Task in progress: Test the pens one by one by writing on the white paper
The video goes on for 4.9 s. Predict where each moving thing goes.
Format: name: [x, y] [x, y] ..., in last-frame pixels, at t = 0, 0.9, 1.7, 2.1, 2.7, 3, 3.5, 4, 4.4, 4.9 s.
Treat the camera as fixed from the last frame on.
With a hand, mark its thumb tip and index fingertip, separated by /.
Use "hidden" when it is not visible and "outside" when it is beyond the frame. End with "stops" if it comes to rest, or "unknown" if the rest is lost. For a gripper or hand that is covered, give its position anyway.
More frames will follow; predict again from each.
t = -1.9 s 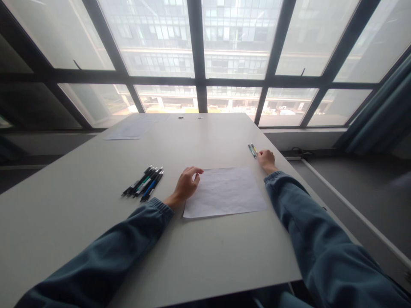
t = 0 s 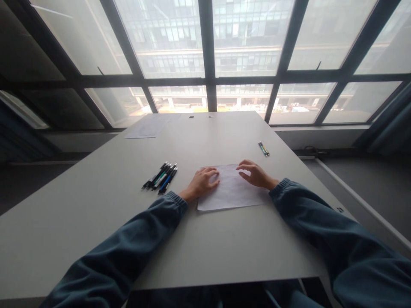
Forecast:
clear pen with black grip: hidden [157, 176] [157, 173] [154, 169] [211, 165] [224, 165] [226, 165] stops
left hand: [218, 181]/[220, 174] [196, 163]/[197, 160] [170, 166]/[167, 166] [168, 157]/[166, 157] [203, 153]/[201, 152] [211, 162]/[209, 160] [212, 165]/[210, 164] [213, 167]/[212, 166] stops
right hand: [241, 173]/[236, 172] [240, 177]/[236, 178] [239, 177]/[237, 178] [240, 177]/[237, 179] [236, 176]/[232, 175] [241, 164]/[238, 167] [240, 167]/[241, 165] [242, 166]/[243, 166] stops

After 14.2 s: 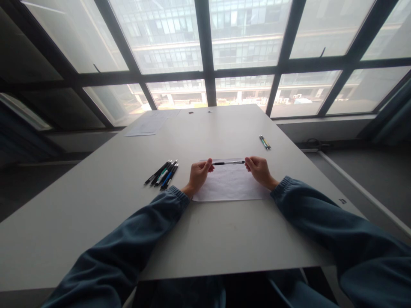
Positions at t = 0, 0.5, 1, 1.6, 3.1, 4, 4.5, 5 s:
left hand: [212, 159]/[214, 170] [212, 159]/[214, 170] [213, 159]/[214, 170] [213, 159]/[214, 171] [217, 165]/[218, 164] stops

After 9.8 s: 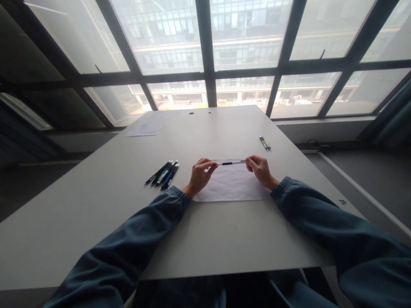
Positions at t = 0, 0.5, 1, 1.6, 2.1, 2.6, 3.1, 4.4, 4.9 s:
clear pen with black grip: [235, 162] [247, 154] [239, 155] [236, 165] stops
thin ink refill: [220, 164] [220, 158] [227, 166] [231, 171] [229, 172] [233, 168] [233, 172] stops
left hand: [218, 165]/[219, 166] [213, 161]/[213, 162] [220, 167]/[220, 168] [222, 171]/[223, 173] [223, 173]/[222, 173] [219, 169]/[219, 171] [219, 173]/[221, 171] [213, 168]/[217, 162] [204, 163]/[211, 156]
right hand: [246, 159]/[247, 165] [258, 152]/[259, 158] [247, 157]/[247, 155] [245, 167]/[243, 166] [235, 173]/[234, 173] [239, 168]/[238, 170] [240, 172]/[237, 174] [242, 163]/[245, 172] [255, 159]/[247, 156]

